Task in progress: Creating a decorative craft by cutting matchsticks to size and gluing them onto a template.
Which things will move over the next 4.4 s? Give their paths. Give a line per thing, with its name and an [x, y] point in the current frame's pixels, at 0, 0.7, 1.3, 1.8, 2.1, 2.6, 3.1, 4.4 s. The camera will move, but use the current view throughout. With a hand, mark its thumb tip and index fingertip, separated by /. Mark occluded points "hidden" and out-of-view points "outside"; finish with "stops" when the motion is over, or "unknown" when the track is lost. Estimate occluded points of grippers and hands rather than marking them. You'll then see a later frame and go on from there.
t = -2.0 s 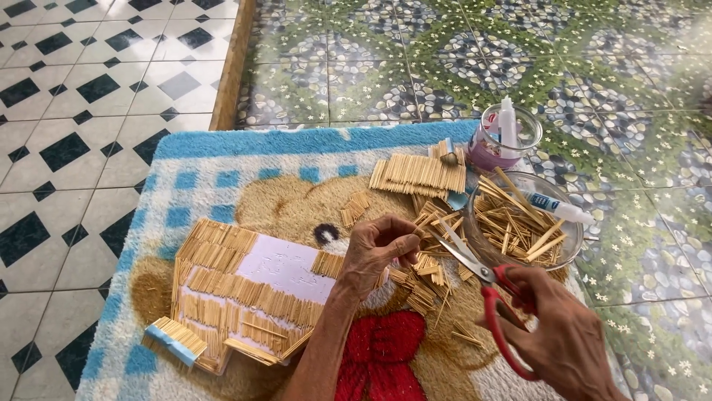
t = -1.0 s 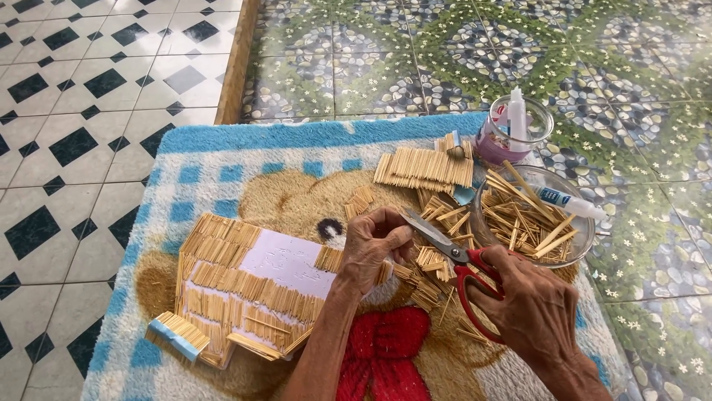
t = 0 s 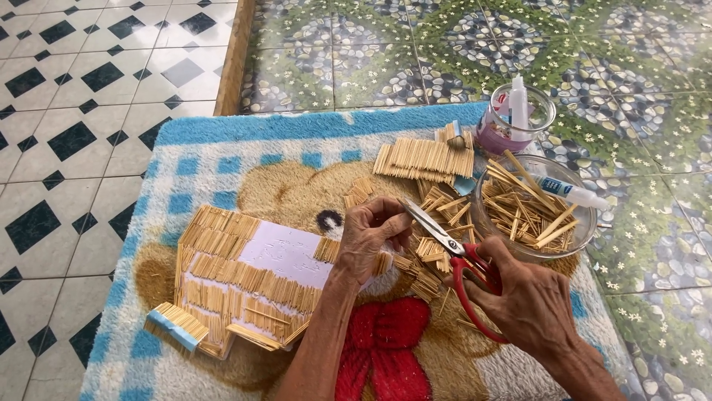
red-handled scissors: [461, 254] [461, 250] [459, 246] [459, 250] [448, 239] [435, 227] [439, 227] [446, 234]
small matchstick bundle: [407, 213] [409, 214] [406, 214] [407, 209] [395, 206] [389, 203] [386, 199] [395, 204]
left hand: [411, 219]/[409, 218] [413, 221]/[413, 220] [411, 220]/[411, 221] [407, 216]/[407, 214] [400, 213]/[402, 213] [389, 209]/[390, 202] [388, 207]/[391, 206] [396, 209]/[397, 209]
right hand: [457, 279]/[478, 260] [461, 274]/[475, 250] [455, 273]/[473, 243] [450, 281]/[468, 267] [445, 272]/[466, 238] [433, 266]/[451, 223] [444, 258]/[455, 227] [438, 275]/[461, 236]

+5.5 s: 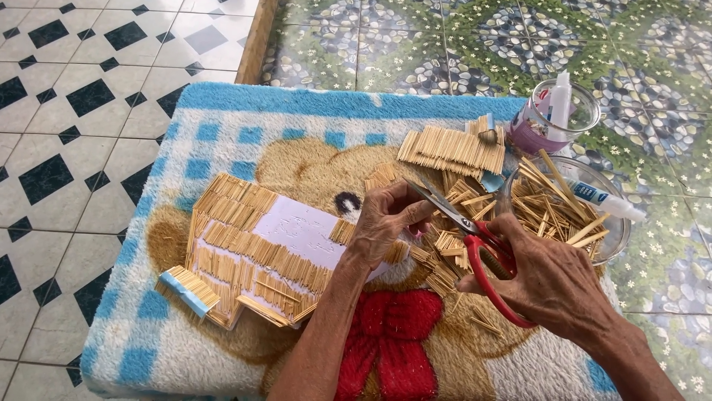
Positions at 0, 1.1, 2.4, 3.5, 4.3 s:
red-handled scissors: [476, 233] [479, 238] [525, 298] stops
small matchstick bundle: [429, 199] [434, 207] [446, 205] [452, 205] [444, 210]
left hand: [433, 208]/[434, 203] [440, 217]/[441, 212] [444, 213]/[444, 206] [458, 213]/[453, 199] [440, 203]/[439, 199]
right hand: [457, 288]/[486, 229] [460, 286]/[491, 238] [518, 262]/[518, 255] [464, 214]/[466, 211] [461, 212]/[456, 210]

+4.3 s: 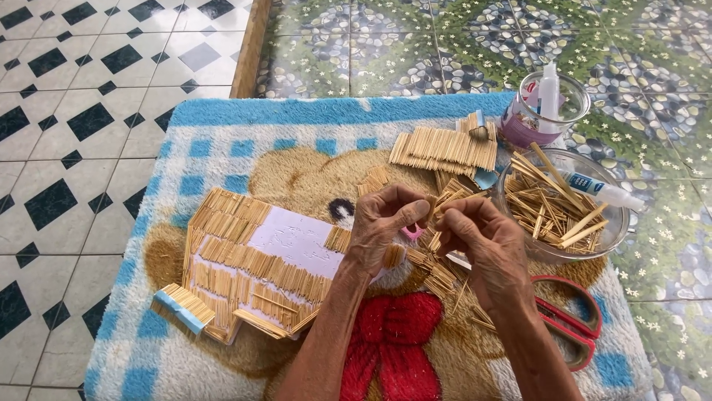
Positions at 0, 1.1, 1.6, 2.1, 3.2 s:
small matchstick bundle: [434, 212] [441, 208] [439, 209] [435, 202] [447, 189]
left hand: [429, 205]/[428, 201] [437, 213]/[438, 209] [432, 207]/[436, 205] [431, 204]/[428, 210] [403, 188]/[427, 198]
right hand: [451, 213]/[447, 211] [464, 205]/[461, 202] [447, 200]/[450, 200] [446, 194]/[447, 189] [456, 186]/[451, 179]

